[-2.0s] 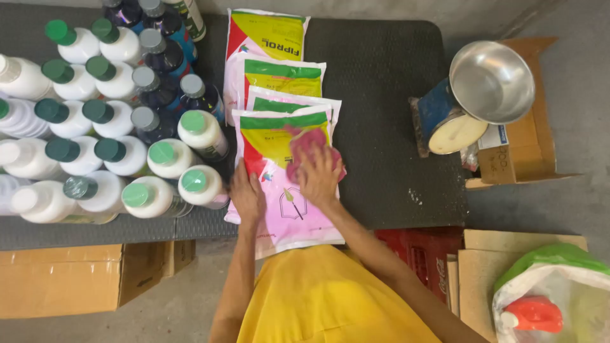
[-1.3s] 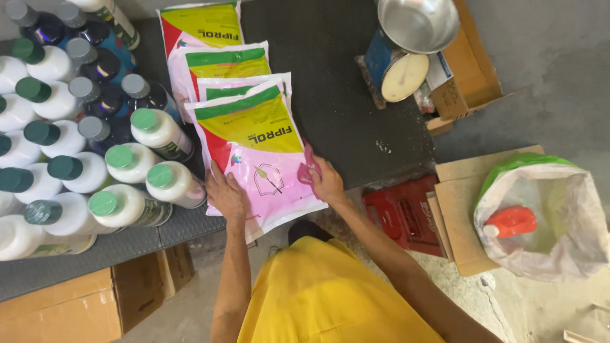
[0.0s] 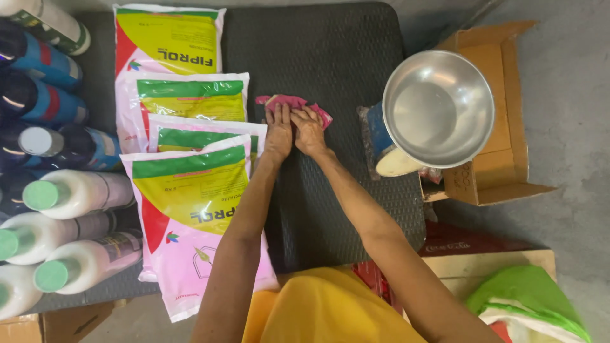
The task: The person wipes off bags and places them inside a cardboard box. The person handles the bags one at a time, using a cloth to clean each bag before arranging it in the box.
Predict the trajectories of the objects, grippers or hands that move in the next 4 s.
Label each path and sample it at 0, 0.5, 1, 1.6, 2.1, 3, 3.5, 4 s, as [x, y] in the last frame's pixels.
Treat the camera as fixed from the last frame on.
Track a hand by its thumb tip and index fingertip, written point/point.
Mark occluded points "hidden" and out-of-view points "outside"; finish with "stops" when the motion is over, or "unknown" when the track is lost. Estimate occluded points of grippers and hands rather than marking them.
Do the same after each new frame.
pink patterned cloth: [295, 108] [299, 190] [342, 273] [339, 202] [328, 107] [337, 209] [368, 292] [387, 297]
left hand: [290, 127]/[284, 104] [297, 209]/[291, 199] [338, 273]/[334, 260] [319, 216]/[320, 204] [308, 131]/[311, 114] [334, 226]/[332, 212] [358, 295]/[356, 284] [372, 297]/[372, 294]
right hand: [299, 127]/[289, 109] [311, 206]/[299, 200] [361, 287]/[347, 279] [349, 213]/[334, 202] [338, 122]/[321, 106] [348, 219]/[338, 209] [389, 294]/[381, 283] [403, 291]/[400, 285]

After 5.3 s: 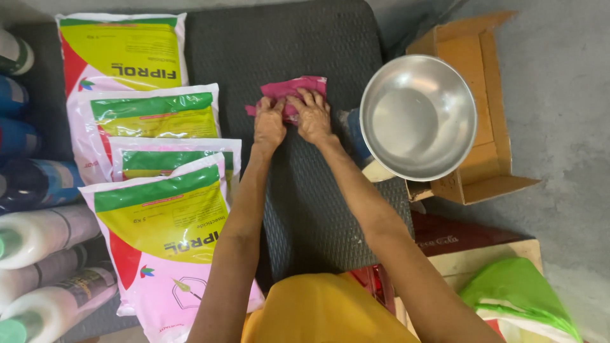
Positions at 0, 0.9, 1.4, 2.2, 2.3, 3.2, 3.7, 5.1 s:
pink patterned cloth: [291, 96] [355, 285] [378, 313] [298, 196] [283, 179] [286, 240] [348, 241] [373, 224]
pink and yellow Fiprol bag: [172, 252] [172, 252] [172, 252] [172, 252] [172, 252] [178, 258] [181, 278] [164, 266]
left hand: [279, 121]/[283, 98] [343, 303]/[346, 290] [378, 333]/[375, 324] [267, 262]/[259, 243] [241, 247]/[233, 228] [174, 287]/[155, 275] [261, 325]/[247, 313] [131, 240]/[119, 245]
right hand: [302, 119]/[289, 96] [374, 301]/[363, 285] [410, 327]/[408, 320] [310, 223]/[319, 204] [297, 208]/[305, 181] [282, 268]/[268, 263] [348, 271]/[334, 267] [237, 224]/[241, 220]

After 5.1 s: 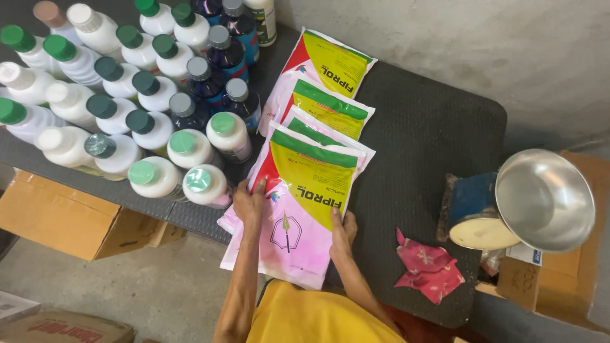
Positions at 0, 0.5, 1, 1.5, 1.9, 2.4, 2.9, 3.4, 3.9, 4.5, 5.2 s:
pink and yellow Fiprol bag: [295, 205] [313, 185] [331, 221] [369, 281] hidden hidden hidden hidden hidden hidden hidden
left hand: [263, 181]/[248, 180] [269, 154]/[262, 159] [295, 178]/[296, 167] [409, 307]/[415, 320] outside outside outside outside outside outside outside
right hand: [336, 210]/[335, 210] [336, 199]/[338, 200] [344, 222]/[351, 221] outside outside outside outside outside outside outside outside

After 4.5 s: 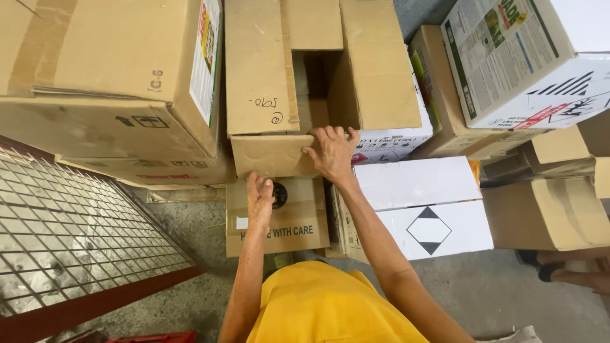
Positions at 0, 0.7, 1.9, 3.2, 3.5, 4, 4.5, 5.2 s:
open brown cardboard box: [307, 86] [175, 157] [216, 223] [145, 183] [160, 194] [143, 197] [133, 196] [176, 230]
left hand: [266, 181]/[253, 173] [219, 236]/[213, 248] [271, 269]/[277, 263] [137, 247]/[142, 259] [149, 268]/[165, 268] [192, 248]/[173, 276] [211, 225]/[208, 248] [228, 270]/[217, 281]
right hand: [303, 149]/[311, 131] [227, 220]/[220, 213] [276, 269]/[260, 272] [213, 140]/[211, 132] [225, 143]/[232, 137] [223, 138]/[225, 134] [208, 138]/[208, 134] [245, 180]/[241, 175]

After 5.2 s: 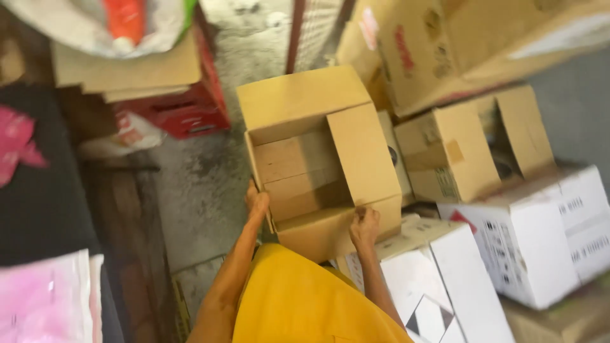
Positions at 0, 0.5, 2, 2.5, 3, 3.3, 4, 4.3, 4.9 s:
open brown cardboard box: [319, 167] [203, 224] [187, 294] [189, 300] [181, 336] [184, 326] [177, 330] [176, 327] [186, 324]
left hand: [262, 191]/[250, 178] [171, 269]/[149, 256] outside outside outside outside outside outside outside
right hand: [355, 215]/[360, 210] [238, 226]/[245, 199] [228, 206]/[230, 205] [227, 212]/[221, 205] [203, 245]/[209, 240] [212, 238]/[216, 234] [199, 251]/[200, 244] [205, 241]/[202, 237] [206, 249]/[210, 251]

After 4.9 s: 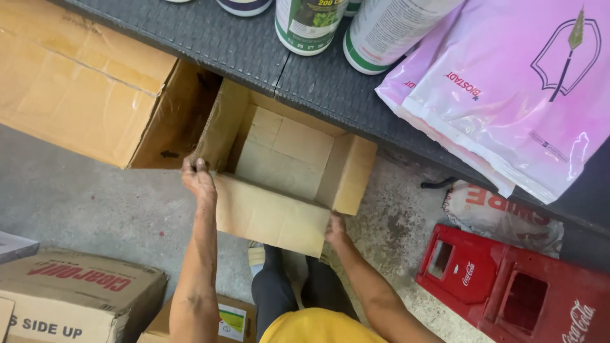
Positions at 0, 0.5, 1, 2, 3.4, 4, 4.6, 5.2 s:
pink and yellow Fiprol bag: [534, 81] [534, 81] [534, 81] [552, 47] [549, 55] [529, 53] [526, 60] [531, 72]
left hand: [201, 159]/[200, 156] [189, 179]/[198, 182] [247, 269]/[256, 263] [427, 94]/[407, 65] [580, 65]/[585, 17] outside outside outside
right hand: [332, 208]/[327, 209] [315, 227]/[319, 221] [346, 302]/[344, 296] [510, 194]/[485, 188] [549, 168]/[522, 167] [546, 163]/[527, 169] [600, 158]/[574, 159] [586, 136]/[582, 149]

